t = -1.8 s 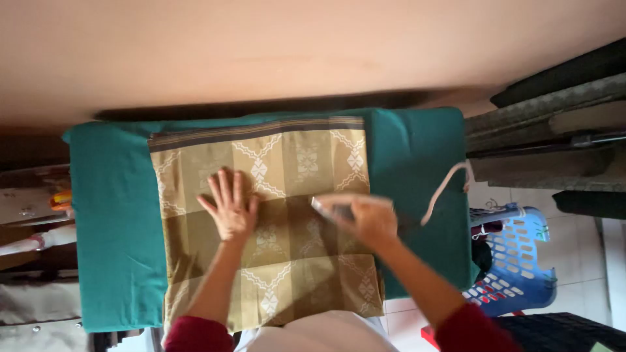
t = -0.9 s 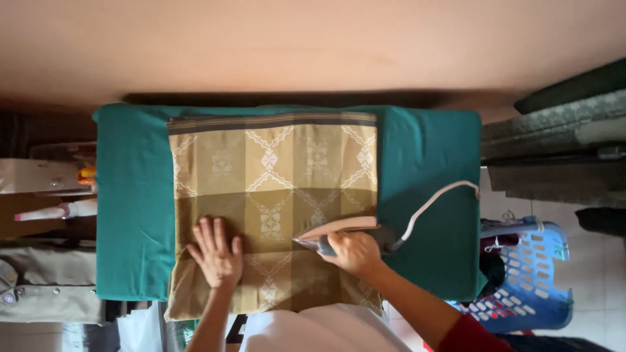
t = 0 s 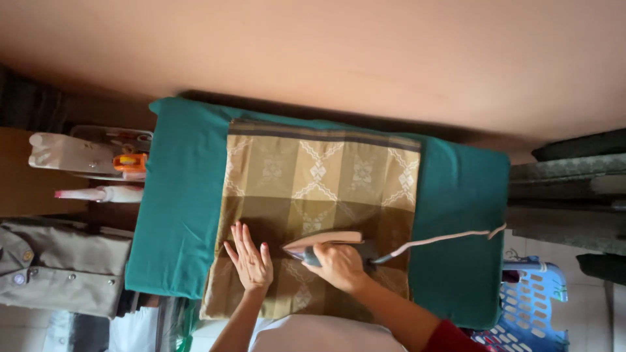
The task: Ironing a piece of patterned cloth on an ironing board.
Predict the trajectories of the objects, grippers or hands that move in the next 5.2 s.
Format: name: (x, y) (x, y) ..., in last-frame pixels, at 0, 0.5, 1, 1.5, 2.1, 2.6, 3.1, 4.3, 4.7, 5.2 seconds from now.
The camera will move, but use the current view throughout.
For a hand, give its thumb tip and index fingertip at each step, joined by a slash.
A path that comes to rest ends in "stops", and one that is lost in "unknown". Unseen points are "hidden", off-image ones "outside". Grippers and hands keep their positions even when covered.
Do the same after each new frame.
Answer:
gray corded iron: (331, 250) (321, 166) (433, 180) (480, 199) stops
olive checked patterned cloth: (315, 220) (315, 220) (321, 217) (324, 217) (325, 243) (347, 303) (357, 335) (322, 203) (321, 216) (323, 225)
left hand: (264, 242)/(243, 224) (279, 225)/(261, 201) (256, 146)/(237, 122) (259, 148)/(250, 138) (232, 203)/(230, 199) (173, 232)/(189, 221) (144, 269)/(149, 263) (239, 88)/(236, 66) (241, 192)/(220, 181) (213, 214)/(213, 202)
right hand: (305, 264)/(319, 251) (308, 150)/(328, 152) (430, 163)/(448, 176) (439, 158)/(449, 148) (447, 193)/(451, 186) (525, 305)/(541, 304) (596, 324)/(604, 315) (441, 113)/(449, 108) (409, 206)/(427, 210) (424, 243)/(427, 250)

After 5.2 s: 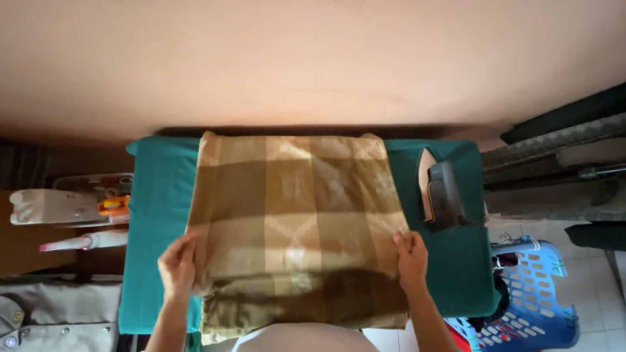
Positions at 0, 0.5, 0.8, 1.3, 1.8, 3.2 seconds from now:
gray corded iron: (439, 192) (439, 192) (436, 186) (343, 248) (360, 182) (239, 185)
olive checked patterned cloth: (299, 235) (292, 219) stops
left hand: (191, 242)/(189, 229) (215, 261)/(211, 249) (334, 230)/(332, 198) (288, 222)/(277, 197) (240, 224)/(224, 204) (209, 240)/(189, 231)
right hand: (396, 235)/(400, 241) (403, 250)/(415, 238) (432, 170)/(454, 171) (330, 240)/(345, 236) (346, 168)/(369, 172) (219, 184)/(237, 176)

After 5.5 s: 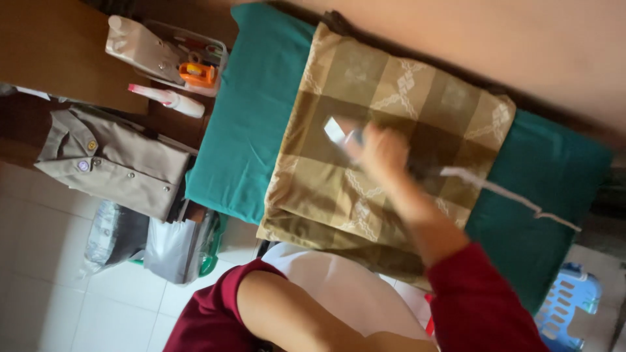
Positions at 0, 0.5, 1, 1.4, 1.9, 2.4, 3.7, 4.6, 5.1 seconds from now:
gray corded iron: (370, 149) (351, 107) (319, 174) (382, 108) (406, 166) (416, 185) (545, 217) (545, 217) (521, 209)
olive checked patterned cloth: (381, 156) (381, 156) (381, 156) (381, 156) (381, 156) (381, 156) (378, 173) (370, 192) (376, 184)
right hand: (347, 140)/(370, 139) (325, 98)/(352, 92) (294, 172)/(313, 160) (356, 107)/(383, 100) (387, 154)/(413, 154) (391, 179)/(401, 167) (457, 201)/(471, 205) (465, 258)/(462, 254) (526, 192)/(537, 208)

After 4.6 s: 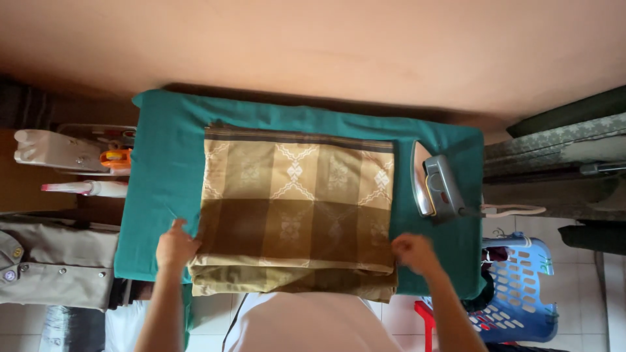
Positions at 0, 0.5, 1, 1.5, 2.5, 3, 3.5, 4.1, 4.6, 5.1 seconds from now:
gray corded iron: (436, 184) (424, 186) (387, 168) (338, 217) (288, 144) (269, 209) (235, 127) (285, 183) (302, 197) (357, 139)
left hand: (201, 238)/(191, 221) (324, 227)/(326, 196) (313, 206)/(312, 179) (264, 184)/(250, 159) (230, 193)/(222, 171) (208, 230)/(206, 223) (208, 229)/(204, 224) (206, 226)/(203, 221) (259, 184)/(244, 162) (266, 187)/(254, 161)
right hand: (399, 243)/(396, 241) (417, 171)/(434, 181) (369, 157)/(391, 164) (315, 218)/(331, 208) (263, 146)/(288, 138) (244, 219)/(255, 200) (212, 129)/(237, 120) (264, 185)/(288, 172) (277, 201)/(287, 189) (338, 133)/(362, 130)

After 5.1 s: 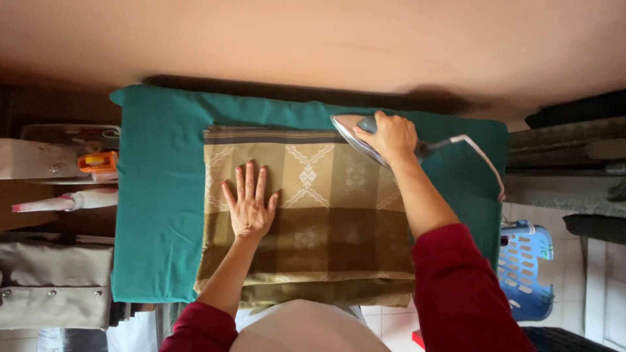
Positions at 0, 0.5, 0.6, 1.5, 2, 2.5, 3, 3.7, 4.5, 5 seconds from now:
gray corded iron: (374, 137) (383, 212) (400, 185) (449, 163) (497, 169) (505, 213) stops
olive checked patterned cloth: (305, 215) (305, 215) (305, 215) (305, 215) (305, 215) (308, 216) (303, 213) (308, 217) (328, 329) (314, 296)
left hand: (276, 194)/(261, 167) (272, 194)/(257, 166) (272, 193)/(257, 166) (258, 198)/(240, 177) (221, 207)/(181, 200) (208, 241)/(196, 238) (197, 217)/(187, 218) (229, 289)/(220, 286) outside (157, 287)/(189, 284)
right hand: (354, 131)/(379, 126) (356, 213)/(373, 206) (369, 185)/(390, 181) (412, 149)/(433, 151) (473, 148)/(494, 153) (388, 225)/(394, 220) (416, 218)/(421, 216) (388, 286)/(400, 278) outside/(452, 345) (454, 256)/(440, 246)

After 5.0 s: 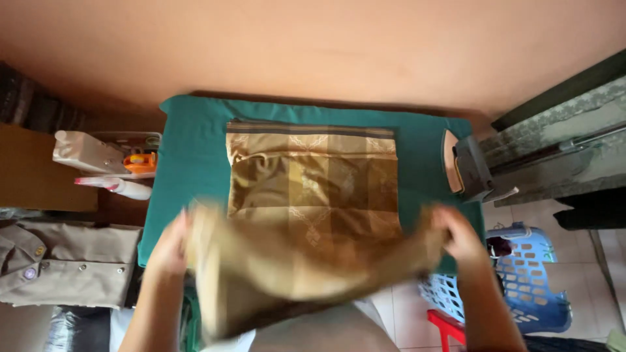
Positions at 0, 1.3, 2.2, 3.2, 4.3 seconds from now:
olive checked patterned cloth: (313, 230) (324, 74) (316, 186) (315, 193) (310, 187)
left hand: (189, 222)/(213, 227) (174, 10)/(165, 4) (233, 252)/(235, 250) (234, 268)/(232, 259) (224, 252)/(225, 255)
right hand: (440, 220)/(429, 215) (477, 18)/(489, 7) (414, 240)/(414, 231) (407, 255)/(414, 251) (400, 242)/(404, 242)

